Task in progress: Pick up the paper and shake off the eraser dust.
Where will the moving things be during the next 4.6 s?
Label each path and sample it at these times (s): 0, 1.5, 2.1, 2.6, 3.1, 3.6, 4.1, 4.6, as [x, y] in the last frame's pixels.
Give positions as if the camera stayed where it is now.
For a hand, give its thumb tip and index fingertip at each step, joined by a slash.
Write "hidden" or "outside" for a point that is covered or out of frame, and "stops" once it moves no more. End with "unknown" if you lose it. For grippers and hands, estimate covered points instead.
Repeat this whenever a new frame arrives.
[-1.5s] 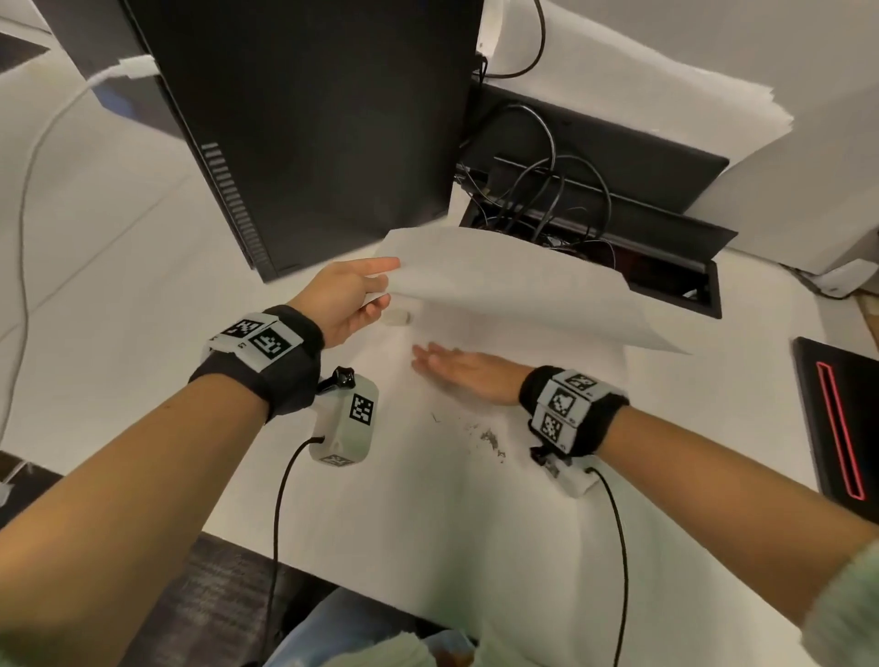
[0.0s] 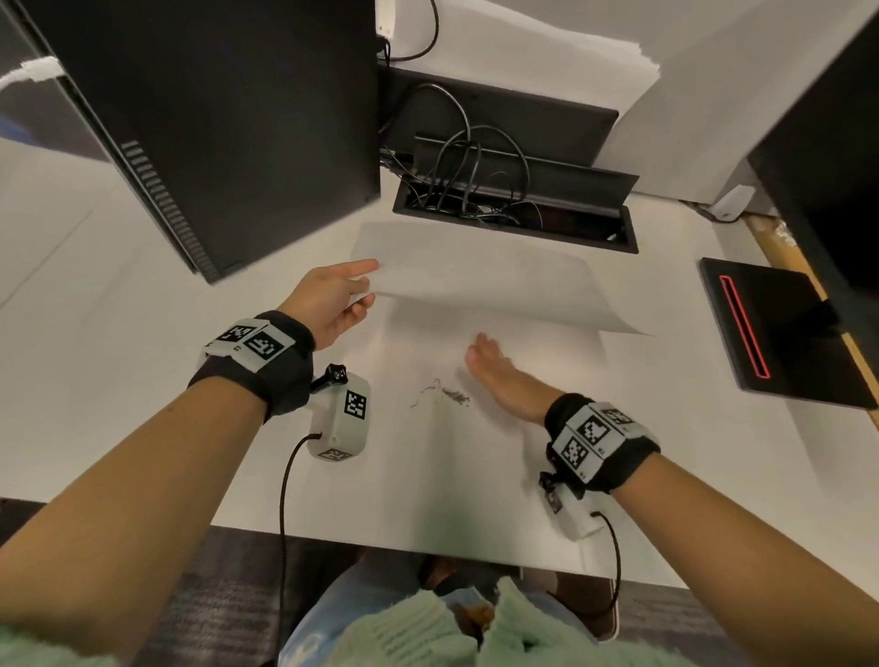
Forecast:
white sheet of paper: [488, 272] [501, 276] [498, 237] [488, 204] [484, 210] [480, 222] [492, 244] [506, 243]
left hand: [365, 285]/[379, 263] [381, 289]/[396, 267] [368, 256]/[378, 239] [356, 224]/[365, 207] [352, 229]/[361, 211] [351, 244]/[363, 226] [373, 253]/[383, 237] [384, 253]/[395, 238]
right hand: [466, 354]/[473, 345] [532, 326]/[541, 323] [522, 299]/[532, 295] [424, 339]/[421, 317] [426, 264]/[424, 266] [420, 367]/[415, 382] [452, 338]/[443, 332] [545, 294]/[561, 286]

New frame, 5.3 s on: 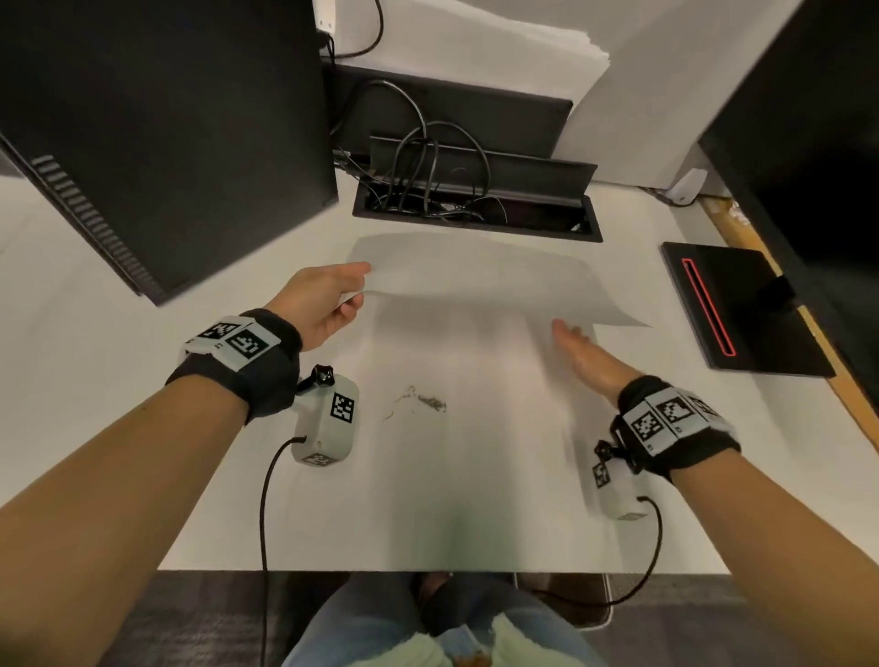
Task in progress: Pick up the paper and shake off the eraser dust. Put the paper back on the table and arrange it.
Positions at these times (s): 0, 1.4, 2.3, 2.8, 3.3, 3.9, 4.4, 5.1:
left hand: [362, 283]/[373, 266] [349, 273]/[337, 263] [407, 407]/[376, 370] [392, 403]/[344, 373] [340, 368]/[294, 355] [316, 351]/[265, 342] [345, 332]/[317, 317] [387, 367]/[374, 346]
right hand: [549, 320]/[561, 316] [478, 309]/[482, 311] [465, 322]/[460, 316] [464, 320]/[461, 317] [466, 327]/[461, 321] [480, 314]/[475, 305] [476, 317]/[473, 305] [467, 337]/[451, 318]

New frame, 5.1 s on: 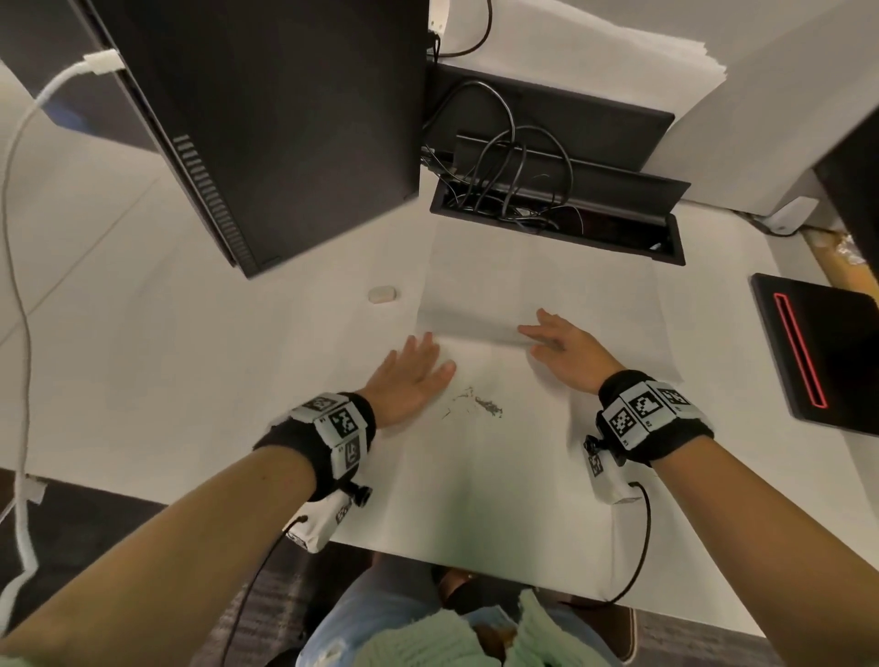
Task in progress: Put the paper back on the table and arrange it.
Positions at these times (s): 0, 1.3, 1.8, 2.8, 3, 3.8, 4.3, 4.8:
pile of dark eraser dust: [485, 404] [485, 404] [470, 406] [474, 427] [474, 427] [474, 427] [474, 427] hidden
left hand: [450, 365]/[438, 343] [442, 403]/[397, 365] [391, 374]/[372, 349] [418, 417]/[396, 371] [466, 438]/[462, 397] [283, 362]/[287, 343] [299, 365]/[301, 342] [373, 348]/[344, 320]
right hand: [530, 346]/[515, 325] [507, 362]/[480, 363] [483, 400]/[477, 377] [525, 379]/[498, 370] [505, 407]/[499, 393] [315, 437]/[333, 372] [293, 545]/[316, 477] [405, 501]/[424, 402]

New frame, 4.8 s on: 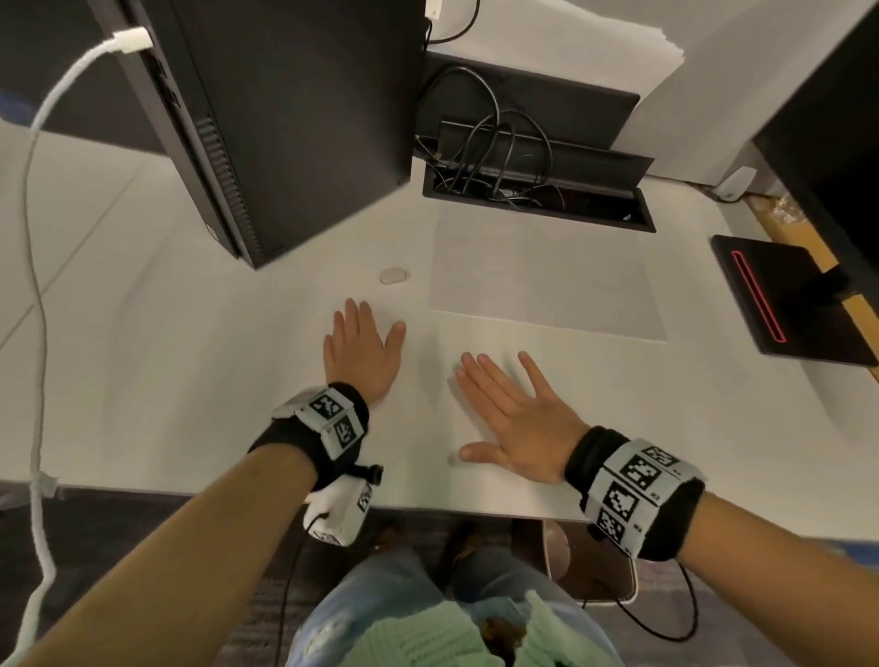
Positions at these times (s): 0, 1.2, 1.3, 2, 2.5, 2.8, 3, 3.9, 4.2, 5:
pile of dark eraser dust: hidden [508, 395] [508, 395] [508, 398] [508, 398] [508, 398] [508, 398] [575, 425] hidden hidden
left hand: [398, 324]/[362, 302] [509, 384]/[470, 349] [534, 404]/[498, 368] [455, 361]/[424, 333] [489, 398]/[478, 362] [381, 380]/[370, 349] [386, 384]/[373, 353] [570, 408]/[537, 365] [623, 437]/[597, 396] [608, 426]/[585, 387]
right hand: [466, 452]/[459, 367] [521, 339]/[514, 323] [516, 332]/[508, 318] [519, 372]/[504, 354] [576, 369]/[555, 348] [437, 486]/[418, 424] [399, 485]/[399, 398] [638, 407]/[620, 377] [645, 375]/[621, 366] [662, 377]/[626, 370]

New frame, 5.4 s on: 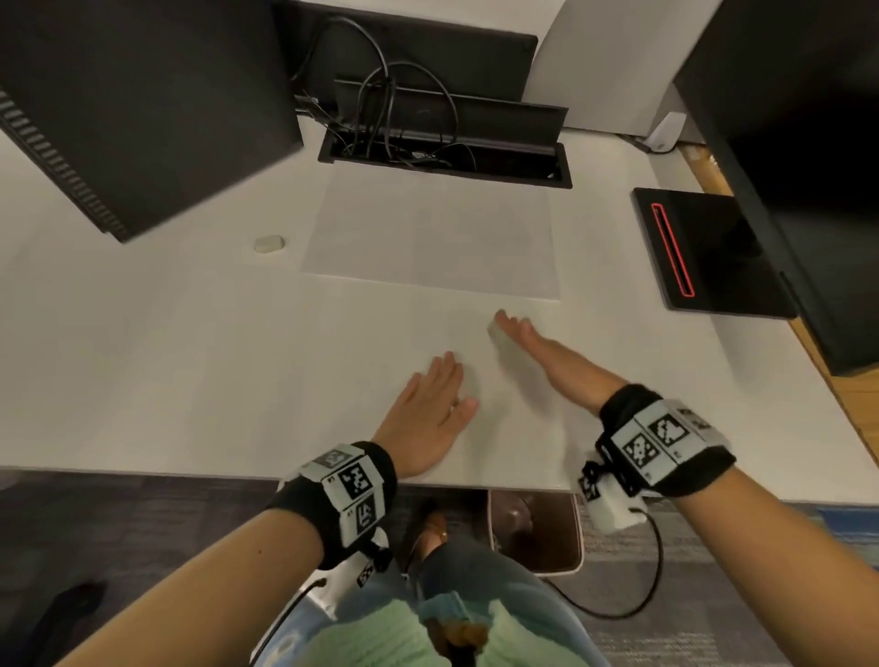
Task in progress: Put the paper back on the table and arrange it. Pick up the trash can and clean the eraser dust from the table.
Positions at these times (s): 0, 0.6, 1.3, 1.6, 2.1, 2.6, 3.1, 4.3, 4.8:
beige plastic trash can: [536, 531] [536, 531] [536, 531] [536, 531] [536, 531] [536, 531] [536, 531] [537, 520] [538, 513]
left hand: [472, 396]/[459, 359] [408, 325]/[372, 301] [364, 351]/[351, 330] [444, 390]/[415, 350] [394, 412]/[368, 365] [380, 435]/[369, 382] [460, 529]/[483, 499] [510, 537]/[496, 530] [492, 506]/[486, 513]
right hand: [515, 320]/[494, 314] [464, 364]/[432, 371] [418, 350]/[406, 334] [488, 358]/[448, 361] [515, 406]/[538, 389] [499, 451]/[526, 415] [529, 540]/[520, 492] [570, 551]/[569, 551] [586, 522]/[586, 534]

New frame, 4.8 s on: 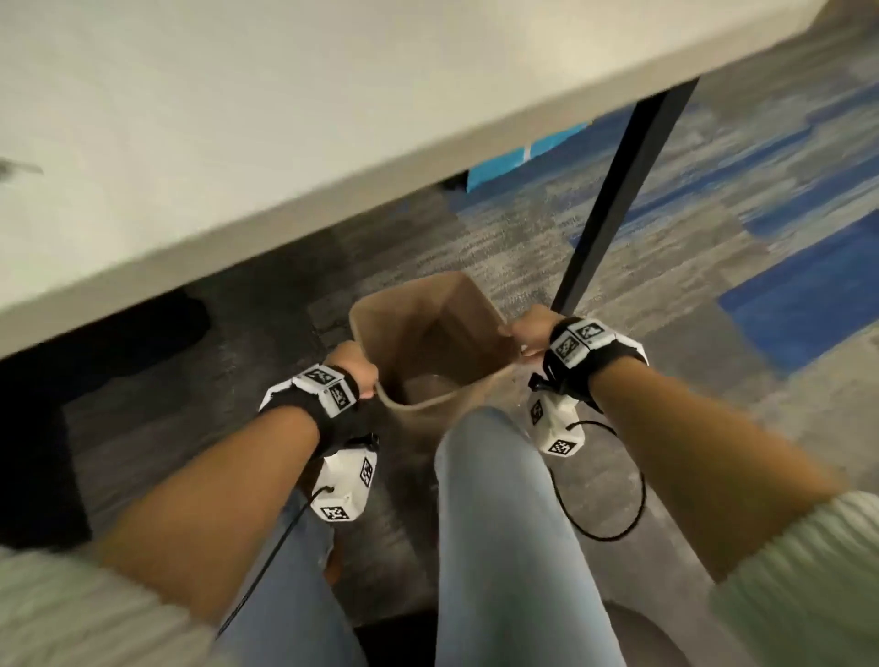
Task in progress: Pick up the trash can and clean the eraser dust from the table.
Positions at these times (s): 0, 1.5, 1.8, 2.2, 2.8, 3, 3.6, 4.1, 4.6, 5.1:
beige plastic trash can: [434, 351] [227, 411] [228, 416] [239, 421] [229, 424] [234, 421] [196, 426] [250, 421] [291, 396] [323, 361]
left hand: [377, 375]/[374, 386] outside outside/[147, 166] outside outside outside outside outside/[97, 265] [6, 213]/[187, 239] [16, 64]/outside
right hand: [494, 330]/[504, 345] [294, 274]/[330, 290] [283, 279]/[319, 296] [301, 288]/[334, 309] [288, 295]/[288, 328] [287, 300]/[295, 320] [262, 306]/[274, 321] [304, 299]/[313, 303] [349, 282]/[356, 303] [418, 249]/[417, 273]

